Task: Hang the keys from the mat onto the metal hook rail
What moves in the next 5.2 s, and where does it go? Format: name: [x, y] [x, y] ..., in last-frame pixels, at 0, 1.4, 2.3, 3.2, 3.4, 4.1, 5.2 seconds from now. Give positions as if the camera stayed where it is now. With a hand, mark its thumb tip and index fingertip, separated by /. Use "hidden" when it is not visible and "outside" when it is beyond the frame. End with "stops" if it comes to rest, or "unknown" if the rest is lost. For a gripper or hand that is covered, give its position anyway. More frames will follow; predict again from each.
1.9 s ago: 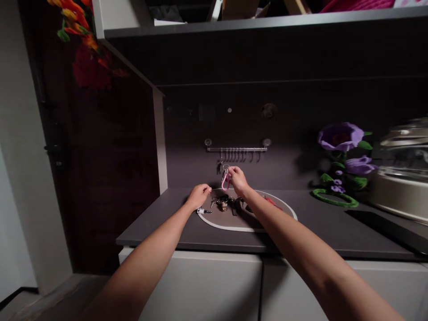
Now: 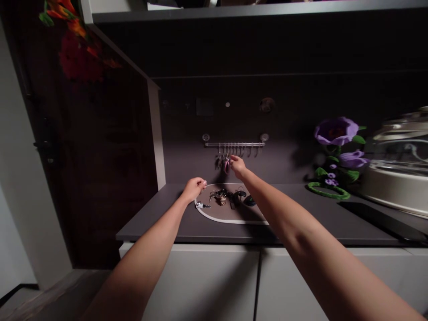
small key with white tag: [202, 206] [201, 203] [210, 192] [218, 178] [225, 171] [230, 160] hidden
left hand: [207, 182]/[206, 186] [201, 203]/[200, 200] [210, 187]/[209, 185] [216, 170]/[216, 173] [218, 165]/[219, 169] [216, 177]/[216, 181] [213, 177]/[213, 182]
right hand: [229, 161]/[229, 156] [218, 189]/[214, 187] [215, 187]/[213, 188] [222, 176]/[221, 178] [227, 168]/[227, 170] [230, 153]/[231, 153] unknown

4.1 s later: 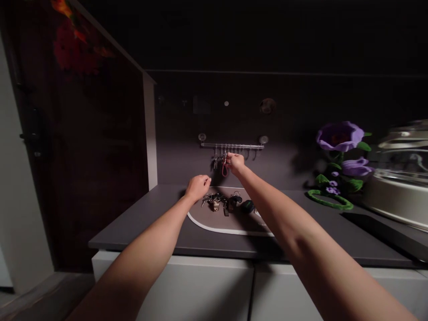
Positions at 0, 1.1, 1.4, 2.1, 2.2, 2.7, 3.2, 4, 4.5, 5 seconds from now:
keys with brown charm: [214, 203] [214, 203] [214, 203] [214, 203] [214, 203] [210, 201] [209, 199] [213, 197] [214, 197] [224, 184]
left hand: [210, 179]/[210, 184] [207, 180]/[206, 184] [207, 186]/[207, 186] [207, 196]/[204, 199] [207, 196]/[205, 198] [206, 190]/[205, 191] [207, 186]/[205, 186] [208, 178]/[207, 178] [210, 178]/[210, 178] [213, 178]/[212, 179]

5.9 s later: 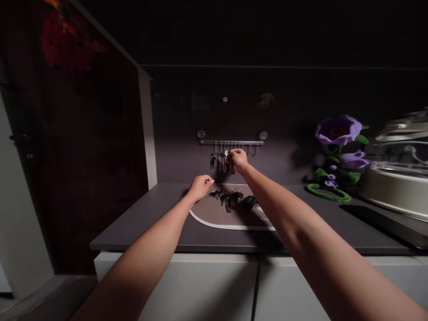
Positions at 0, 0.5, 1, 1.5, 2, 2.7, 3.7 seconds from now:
left hand: [213, 181]/[213, 186] [212, 181]/[212, 186] [211, 181]/[212, 186] [211, 182]/[213, 184] [210, 190]/[213, 188] [209, 190]/[210, 191] [212, 181]/[212, 180]
right hand: [231, 151]/[232, 151] [231, 155]/[231, 155] [232, 156]/[231, 156] [230, 156]/[232, 152] [221, 186]/[219, 184] [219, 190]/[216, 189] [215, 184]/[214, 184]

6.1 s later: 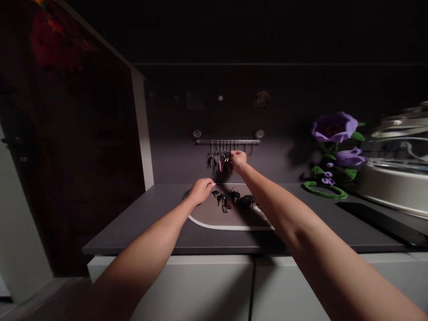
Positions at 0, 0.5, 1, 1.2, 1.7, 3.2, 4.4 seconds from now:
black-headed key on ring: [218, 197] [218, 197] [218, 197] [218, 197] [218, 197] [213, 188] [220, 180]

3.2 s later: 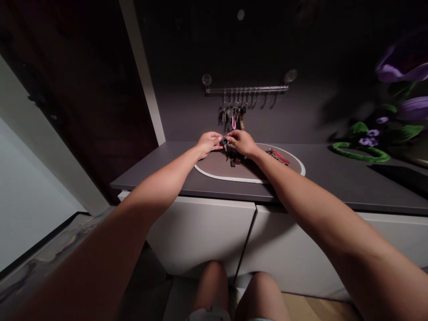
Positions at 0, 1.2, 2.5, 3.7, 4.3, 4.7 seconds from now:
black-headed key on ring: [225, 144] [232, 134] [252, 108] [249, 116] [249, 114] [250, 111]
left hand: [222, 138]/[223, 138] [227, 136]/[227, 136] [228, 143]/[229, 150] [228, 143]/[228, 150] [228, 145]/[229, 148] [227, 147]/[228, 144]
right hand: [226, 138]/[225, 138] [235, 131]/[235, 132] [255, 100]/[252, 101] [250, 107]/[249, 107] [251, 109]/[250, 108] [255, 117]/[254, 113]

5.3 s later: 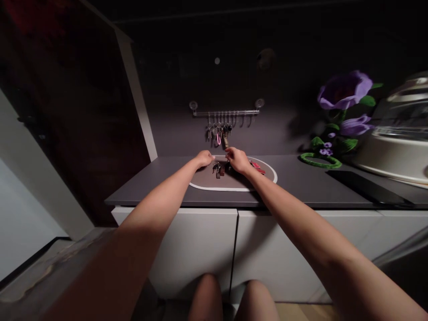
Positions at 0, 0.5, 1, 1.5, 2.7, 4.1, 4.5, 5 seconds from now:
black keys with dark fob: [217, 169] [217, 169] [216, 169] [217, 165] [219, 159] [234, 133] [233, 136] [233, 137]
left hand: [216, 158]/[213, 161] [217, 161]/[214, 165] [218, 161]/[217, 162] [216, 154]/[217, 153] [218, 149]/[218, 148] [222, 155]/[224, 157] [224, 157]/[224, 158] [225, 158]/[224, 160]
right hand: [227, 156]/[224, 151] [227, 159]/[224, 159] [228, 159]/[225, 158] [227, 157]/[223, 157] [222, 150]/[222, 151] [236, 123]/[236, 123] [235, 128]/[235, 127] unknown

